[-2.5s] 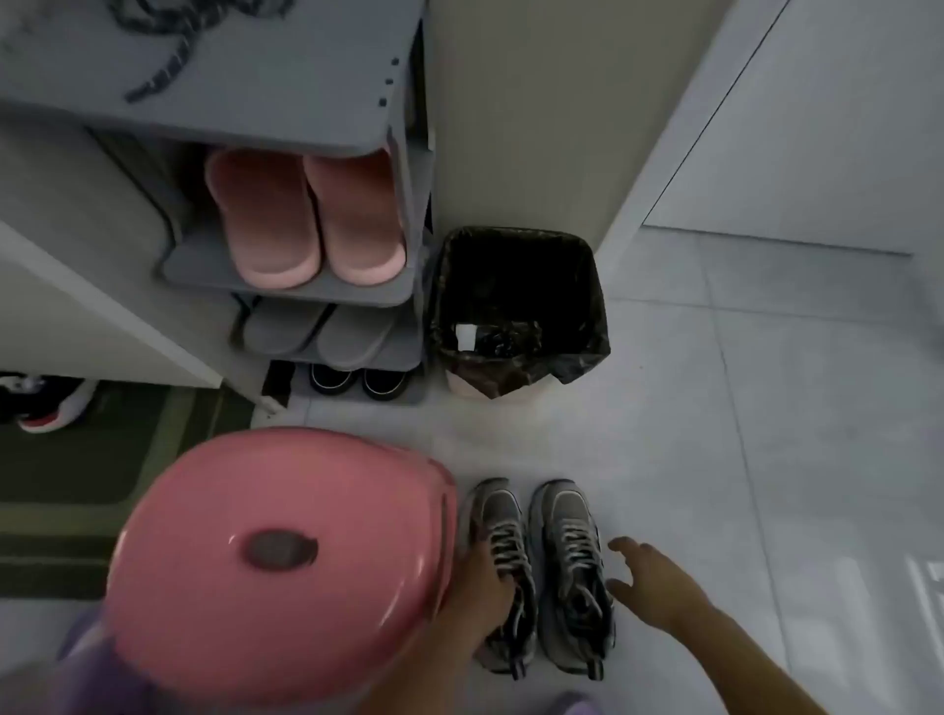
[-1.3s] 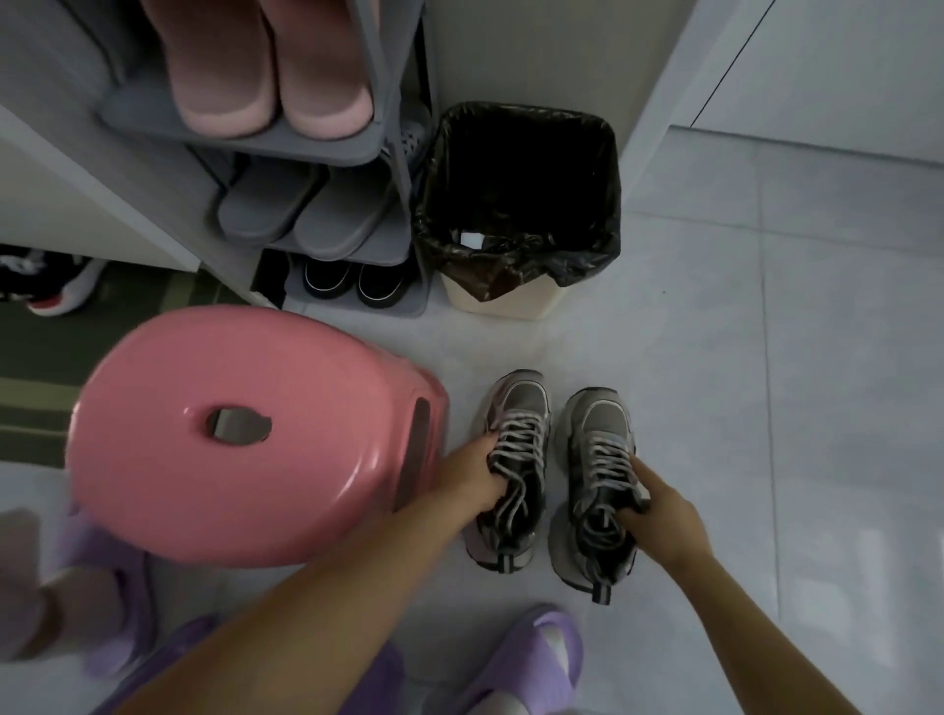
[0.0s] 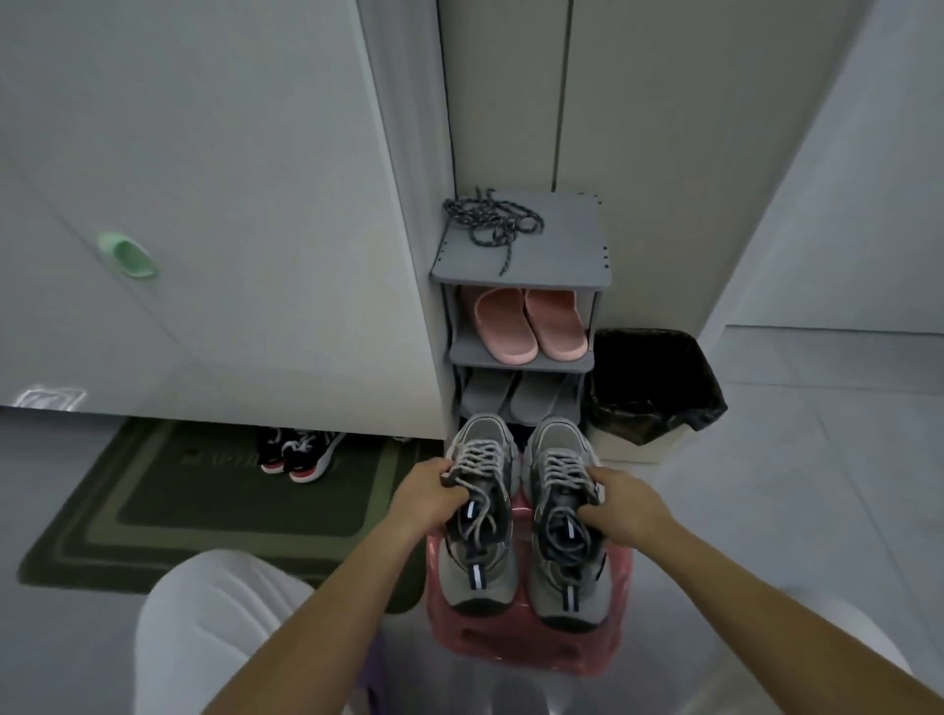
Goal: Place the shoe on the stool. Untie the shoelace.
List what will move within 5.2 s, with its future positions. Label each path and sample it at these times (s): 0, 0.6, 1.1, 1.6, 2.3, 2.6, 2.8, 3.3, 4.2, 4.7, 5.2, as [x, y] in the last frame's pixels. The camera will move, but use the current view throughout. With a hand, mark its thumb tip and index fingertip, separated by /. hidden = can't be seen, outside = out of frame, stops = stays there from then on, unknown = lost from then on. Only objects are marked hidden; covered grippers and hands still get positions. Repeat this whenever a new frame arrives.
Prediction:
gray sneaker: [481, 513] [481, 508] [489, 543] [501, 524] stops
gray sneaker: [565, 520] [566, 528] stops
light gray shoelace: [563, 475] [563, 475] [563, 475] [574, 489] [571, 484] [574, 484] [576, 482] [579, 482] [586, 478] [582, 476] [573, 479]
left hand: [463, 492]/[470, 482] [478, 501]/[477, 484] [500, 497]/[490, 458] [547, 533]/[534, 501] [548, 504]/[538, 481] [547, 504]/[540, 482] [547, 503]/[539, 481] [550, 505]/[541, 486] [546, 504]/[541, 484] [548, 503]/[539, 485] [554, 496]/[545, 481]
right hand: [579, 508]/[573, 477] [575, 520]/[584, 489] [587, 497]/[598, 511] [597, 489]/[605, 506] [580, 498]/[599, 509] [584, 493]/[589, 495] [594, 483]/[598, 495] [605, 477]/[604, 489] [627, 478]/[621, 486] [616, 471]/[615, 486] [576, 486]/[605, 520]

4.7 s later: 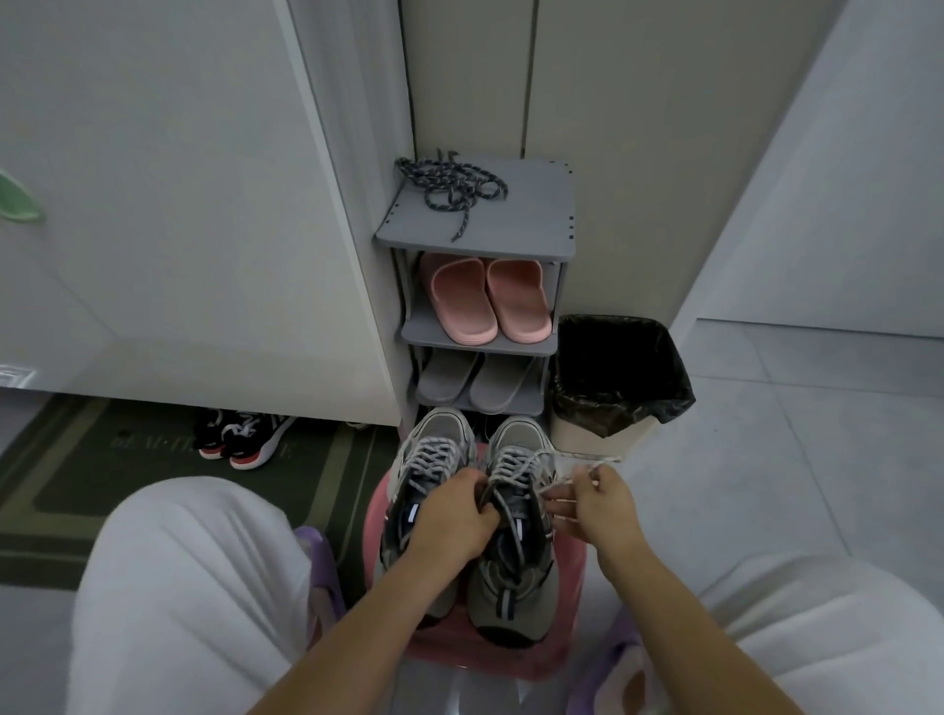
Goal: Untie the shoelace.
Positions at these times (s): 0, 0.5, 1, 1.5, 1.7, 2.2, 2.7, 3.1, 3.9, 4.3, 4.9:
light gray shoelace: [534, 467] [523, 470] [523, 468] [516, 470] [516, 469] [511, 462] [505, 459] [506, 451] [508, 447] [503, 468] [522, 473]
left hand: [494, 496]/[487, 476] [501, 489]/[493, 471] [496, 449]/[486, 456] [485, 442]/[474, 458] [495, 451]/[479, 468] [489, 456]/[476, 475] [466, 436]/[461, 458] [466, 439]/[465, 460] [452, 443]/[457, 450] [479, 522]/[449, 549] [522, 473]/[506, 477]
right hand: [571, 462]/[568, 479] [526, 478]/[555, 516] [529, 517]/[534, 497] [533, 517]/[534, 498] [531, 519]/[528, 497] [536, 523]/[537, 521] [540, 523]/[537, 519] [540, 525]/[539, 520] [537, 525]/[535, 522] [535, 484]/[544, 519] [537, 472]/[548, 493]

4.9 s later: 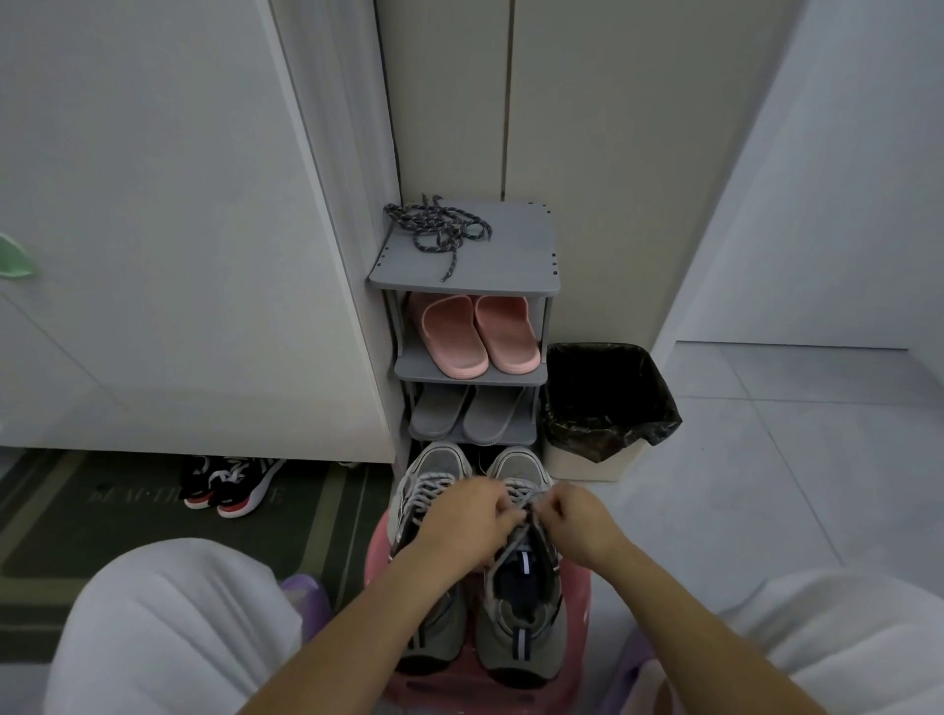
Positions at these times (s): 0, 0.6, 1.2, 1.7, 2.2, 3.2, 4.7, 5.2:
left hand: [524, 504]/[508, 509] [514, 530]/[503, 502] [513, 529]/[501, 505] [512, 529]/[501, 504] [512, 528]/[499, 501] [511, 527]/[498, 502] [501, 476]/[491, 490] [485, 470]/[484, 495]
right hand: [538, 501]/[550, 522] [548, 488]/[555, 511] [570, 486]/[565, 504] [589, 485]/[578, 500] [540, 504]/[547, 518] [585, 497]/[579, 506] [526, 551]/[538, 527] [529, 551]/[534, 527]

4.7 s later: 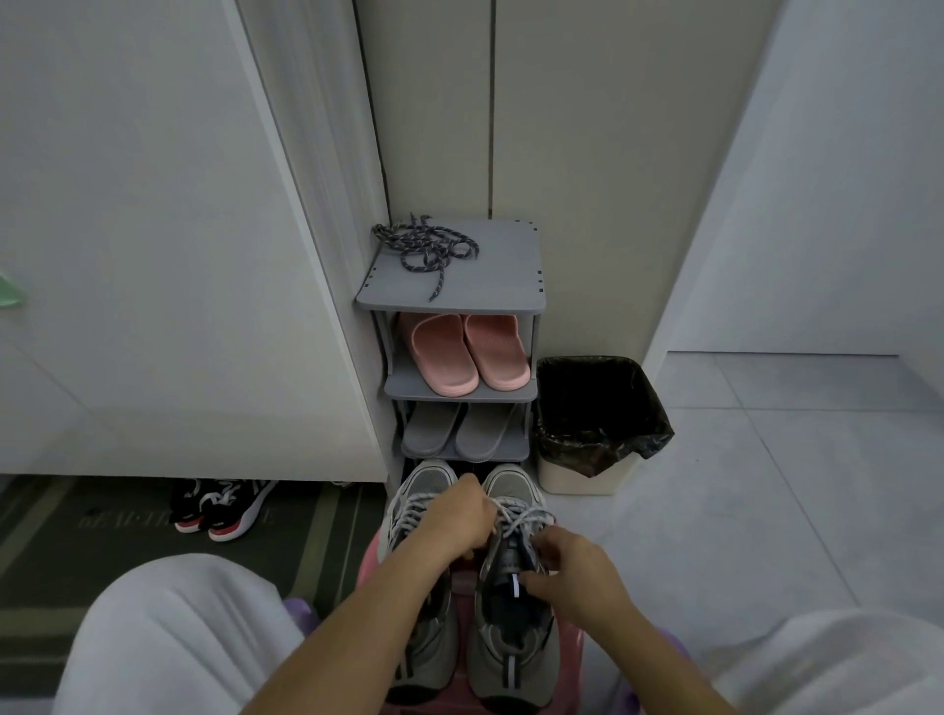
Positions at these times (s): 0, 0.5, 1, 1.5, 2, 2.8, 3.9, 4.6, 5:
light gray shoelace: [516, 517] [507, 515] [505, 510] [503, 507] [504, 504] [498, 502] [498, 509] [520, 518] [512, 519]
left hand: [490, 496]/[480, 510] [474, 490]/[473, 515] [462, 473]/[464, 489] [459, 478]/[464, 488] [469, 504]/[473, 518] [441, 471]/[447, 487] [441, 570]/[436, 581] [502, 519]/[498, 497] [497, 538]/[463, 518]
right hand: [516, 572]/[529, 547] [519, 572]/[525, 547] [518, 571]/[524, 541] [522, 571]/[527, 547] [519, 569]/[528, 545] [519, 569]/[530, 554] [514, 570]/[528, 553] [531, 511]/[553, 544] [528, 522]/[538, 535]

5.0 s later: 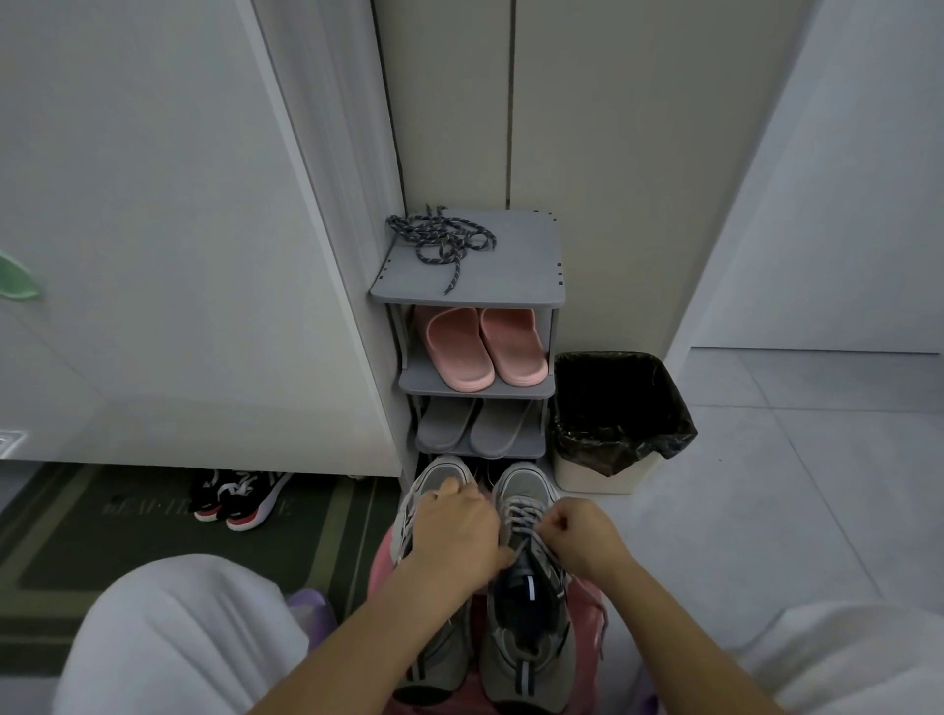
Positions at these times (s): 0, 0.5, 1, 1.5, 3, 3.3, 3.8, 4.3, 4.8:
left hand: [512, 539]/[478, 517] [523, 543]/[500, 513] [527, 550]/[509, 507] [530, 552]/[506, 511] [526, 546]/[506, 515] stops
right hand: [545, 522]/[555, 537] [534, 519]/[555, 532] [532, 522]/[554, 533] [537, 518]/[560, 531] [590, 492]/[588, 501] [546, 524]/[557, 533] [542, 522]/[551, 533] [548, 514]/[552, 525] [553, 510]/[559, 529]

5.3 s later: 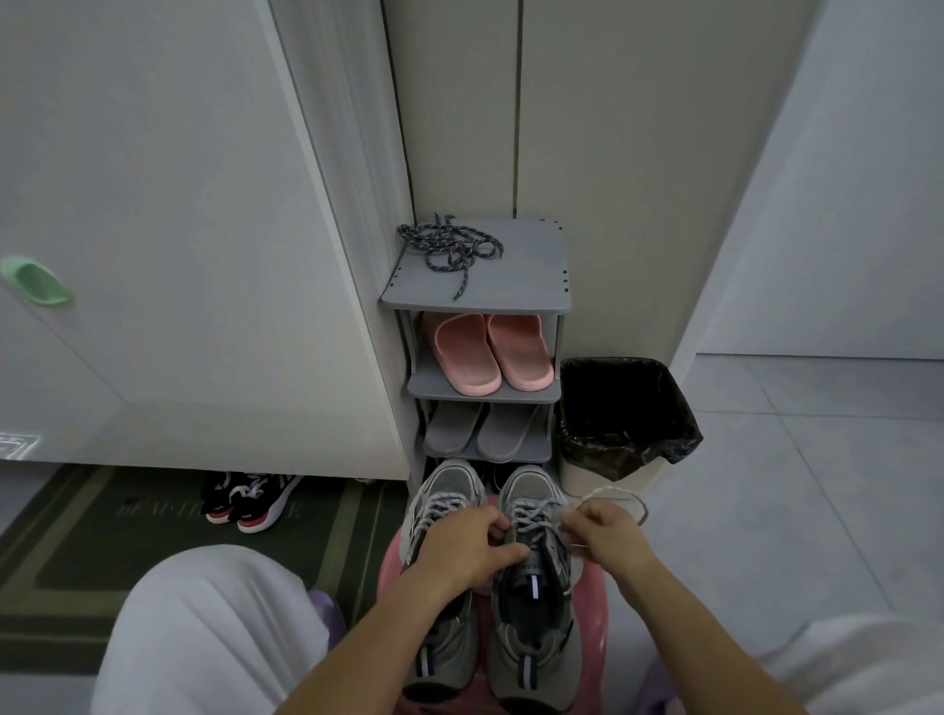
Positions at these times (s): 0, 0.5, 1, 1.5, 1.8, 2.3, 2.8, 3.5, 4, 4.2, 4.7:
light gray shoelace: [549, 517] [546, 516] [545, 517] [537, 518] [537, 518] [540, 517] [537, 515] [534, 509] [530, 506] [526, 503] [523, 498]
left hand: [529, 544]/[511, 520] [528, 544]/[510, 520] [529, 544]/[511, 521] [517, 516]/[517, 515] [513, 505]/[509, 511] [518, 511]/[507, 518] [515, 505]/[506, 515] [491, 471]/[489, 488] [484, 478]/[485, 495] [490, 469]/[482, 484] [465, 448]/[462, 466]
right hand: [560, 510]/[570, 529] [566, 504]/[572, 524] [591, 494]/[586, 508] [538, 557]/[560, 548] [544, 568]/[562, 573] [545, 566]/[563, 570] [547, 569]/[562, 576] [561, 574]/[591, 588] stops

